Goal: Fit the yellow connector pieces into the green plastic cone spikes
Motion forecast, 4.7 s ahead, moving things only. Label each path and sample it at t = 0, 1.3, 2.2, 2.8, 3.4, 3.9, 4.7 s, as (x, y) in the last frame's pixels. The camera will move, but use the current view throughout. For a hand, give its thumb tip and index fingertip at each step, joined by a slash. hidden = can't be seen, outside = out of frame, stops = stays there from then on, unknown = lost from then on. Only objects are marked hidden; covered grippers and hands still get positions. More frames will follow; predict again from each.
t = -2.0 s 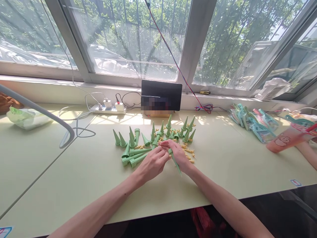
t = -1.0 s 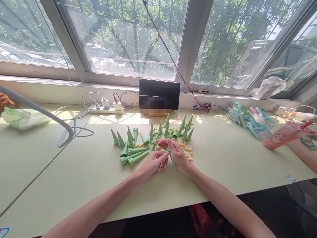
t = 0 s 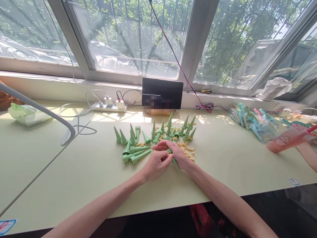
green plastic cone spike: (174, 160) (174, 163) (172, 163) (173, 161) (169, 156) (168, 157) (167, 157)
left hand: (174, 155)/(166, 167) (172, 153)/(165, 163) (170, 152)/(164, 163) (170, 153)/(165, 165) (166, 150)/(162, 157) (163, 150)/(161, 157) (162, 150)/(159, 158)
right hand: (166, 140)/(159, 146) (164, 141)/(159, 145) (166, 140)/(159, 143) (167, 138)/(160, 143) (171, 137)/(166, 138) (171, 137)/(167, 140) (169, 139)/(166, 142)

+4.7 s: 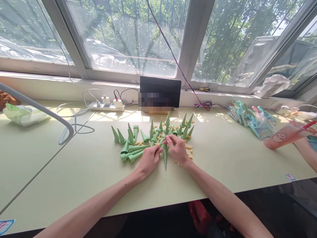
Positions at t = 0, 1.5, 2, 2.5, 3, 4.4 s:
left hand: (160, 148)/(158, 157) (164, 151)/(159, 155) (165, 152)/(158, 155) (162, 154)/(161, 154) (165, 155)/(165, 154) (166, 153)/(168, 159)
right hand: (167, 137)/(164, 141) (177, 131)/(175, 135) (173, 137)/(178, 142) (175, 135)/(183, 142) (177, 132)/(182, 140) (174, 152)/(177, 154)

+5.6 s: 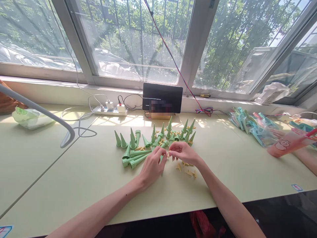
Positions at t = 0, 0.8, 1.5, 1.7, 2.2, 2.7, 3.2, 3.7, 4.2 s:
green plastic cone spike: (161, 161) (162, 160) (162, 161) (162, 160) (161, 154) stops
left hand: (166, 155)/(166, 158) (165, 156)/(167, 152) (164, 160)/(169, 153) (164, 161)/(169, 154) (162, 155)/(165, 149) (161, 155)/(165, 150) (162, 155)/(166, 151) stops
right hand: (168, 153)/(170, 154) (174, 142)/(175, 145) (173, 142)/(174, 145) (173, 142)/(174, 145) (173, 143)/(174, 145) (169, 147)/(170, 149) (168, 150)/(168, 150) stops

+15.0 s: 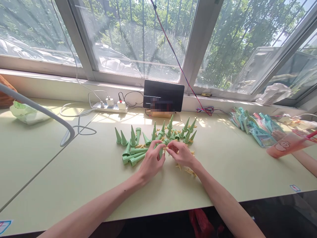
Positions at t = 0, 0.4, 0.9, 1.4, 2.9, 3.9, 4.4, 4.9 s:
right hand: (167, 150)/(168, 151) (168, 149)/(169, 153) (168, 149)/(169, 153) (168, 150)/(168, 152) (167, 150)/(168, 153) (167, 150)/(169, 155) (170, 143)/(172, 149) (170, 141)/(173, 150)

